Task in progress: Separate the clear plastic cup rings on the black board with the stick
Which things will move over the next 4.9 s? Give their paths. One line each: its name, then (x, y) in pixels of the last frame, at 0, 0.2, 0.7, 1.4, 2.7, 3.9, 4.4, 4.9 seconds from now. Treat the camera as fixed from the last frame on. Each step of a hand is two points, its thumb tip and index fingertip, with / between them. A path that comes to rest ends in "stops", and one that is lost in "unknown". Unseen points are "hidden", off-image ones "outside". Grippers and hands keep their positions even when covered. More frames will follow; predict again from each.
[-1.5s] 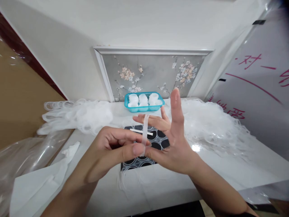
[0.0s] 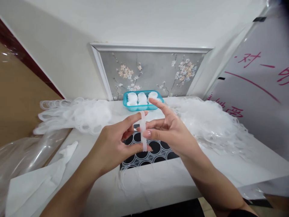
bunch of clear plastic rings: (144, 131) (144, 132) (145, 131) (144, 130) (142, 127) (143, 131) (141, 127) (141, 122)
left hand: (147, 144)/(144, 112) (149, 146)/(145, 113) (149, 143)/(146, 114) (141, 132)/(141, 135) (149, 138)/(141, 107) (142, 132)/(144, 134) (141, 128)/(142, 132) (147, 133)/(141, 106)
right hand: (145, 133)/(150, 99) (146, 132)/(149, 101) (146, 130)/(150, 98) (149, 122)/(143, 113) (148, 123)/(147, 103) (150, 124)/(145, 106) (149, 124)/(148, 103) (149, 118)/(151, 101)

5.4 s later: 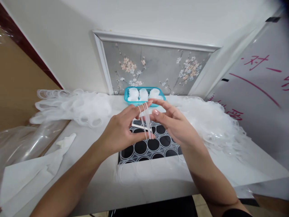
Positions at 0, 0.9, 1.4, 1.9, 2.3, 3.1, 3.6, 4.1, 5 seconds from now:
bunch of clear plastic rings: (146, 121) (157, 111) (143, 95) (143, 99) (142, 100) hidden hidden hidden hidden
flat white stick: (141, 127) (141, 127) (141, 127) (141, 127) (141, 127) (153, 117) (199, 167) hidden (167, 94)
clear plastic sheet with ring cutouts: (148, 146) (148, 146) (148, 146) (148, 146) (148, 146) (148, 141) (149, 141) (165, 95) (146, 134)
left hand: (153, 134)/(150, 102) (148, 122)/(149, 122) (139, 138)/(139, 122) (131, 134)/(129, 121) (128, 130)/(126, 117) (133, 162)/(130, 156) (119, 194)/(112, 192) (69, 71)/(49, 80) (124, 106)/(120, 99)
right hand: (153, 111)/(149, 100) (156, 103)/(152, 105) (142, 94)/(143, 89) (143, 101)/(142, 99) (142, 100)/(142, 101) (158, 120)/(156, 125) (193, 167)/(184, 167) outside (166, 89)/(164, 92)

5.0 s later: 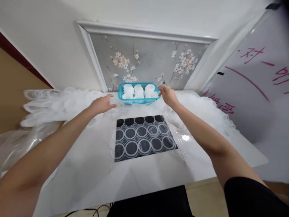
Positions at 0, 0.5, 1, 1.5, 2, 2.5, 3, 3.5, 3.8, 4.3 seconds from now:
flat white stick: (160, 94) (177, 121) (198, 135) (206, 137) (170, 130) (163, 126) (242, 108) (207, 120) (138, 126) (126, 126)
clear round plastic film piece: hidden hidden hidden hidden hidden (155, 130) (225, 102) hidden hidden hidden
left hand: (118, 106)/(113, 98) (162, 153)/(157, 145) (167, 153)/(165, 143) (170, 147)/(168, 146) (143, 120)/(141, 122) (143, 122)/(139, 124) (171, 139)/(168, 139) (134, 163)/(137, 152) (120, 152)/(121, 143) (118, 155)/(119, 144)
right hand: (160, 87)/(158, 89) (174, 121)/(170, 127) (190, 133)/(181, 135) (198, 133)/(186, 135) (167, 131)/(168, 130) (155, 129)/(158, 126) (221, 108)/(229, 103) (194, 130)/(194, 118) (133, 133)/(127, 123) (121, 132)/(119, 118)

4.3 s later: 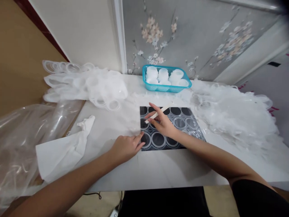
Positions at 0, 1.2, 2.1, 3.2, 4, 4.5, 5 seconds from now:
flat white stick: (157, 114) (160, 124) (165, 106) (161, 111) (156, 118) (156, 114) (157, 115)
right hand: (150, 120)/(149, 104) (146, 129)/(139, 122) (154, 115)/(144, 106) (150, 125)/(150, 120) (154, 127)/(152, 123) (153, 125)/(149, 120) (146, 124)/(146, 123)

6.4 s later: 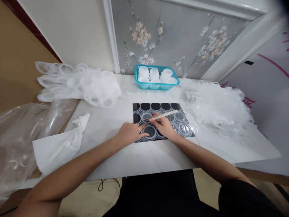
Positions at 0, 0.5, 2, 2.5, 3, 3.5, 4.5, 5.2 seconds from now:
flat white stick: (164, 115) (160, 115) (180, 116) (182, 117) (208, 98) (191, 118) (228, 120) (194, 140)
clear round plastic film piece: (146, 118) (150, 111) hidden hidden hidden hidden hidden hidden
clear round plastic film piece: hidden hidden (167, 115) (167, 116) (194, 99) hidden hidden hidden
left hand: (148, 135)/(144, 125) (147, 137)/(143, 126) (163, 132)/(157, 126) (163, 134)/(160, 122) (169, 136)/(164, 125) (181, 135)/(177, 126) (181, 136)/(178, 130) (185, 136)/(175, 136)
right hand: (150, 120)/(148, 122) (156, 112)/(152, 112) (171, 120)/(168, 121) (172, 119)/(169, 119) (194, 102)/(190, 102) (184, 118)/(182, 121) (206, 120)/(202, 123) (186, 136)/(182, 135)

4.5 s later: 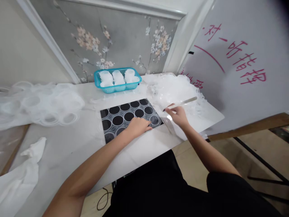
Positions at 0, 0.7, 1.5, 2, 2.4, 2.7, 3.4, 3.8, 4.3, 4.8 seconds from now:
flat white stick: (181, 103) (162, 128) (155, 123) (156, 129) (160, 110) (148, 124) (158, 98) (138, 127) (138, 134) (132, 117)
clear round plastic film piece: hidden hidden (145, 124) (145, 124) (143, 111) hidden hidden hidden hidden hidden
clear round plastic film piece: hidden hidden hidden hidden hidden (123, 134) (123, 134) (122, 135) (122, 135) (116, 123)
left hand: (152, 128)/(150, 123) (154, 128)/(149, 130) (145, 138)/(144, 131) (146, 136)/(144, 132) (144, 142)/(144, 132) (138, 148)/(137, 135) (139, 152)/(136, 136) (132, 159)/(126, 140) (131, 159)/(124, 142) (133, 169)/(127, 146)
right hand: (166, 108)/(165, 111) (156, 127)/(153, 127) (148, 127)/(147, 129) (148, 130)/(145, 130) (148, 111)/(147, 113) (138, 132)/(136, 133) (142, 103)/(139, 105) (125, 138)/(124, 142) (126, 141)/(124, 144) (118, 123)/(118, 125)

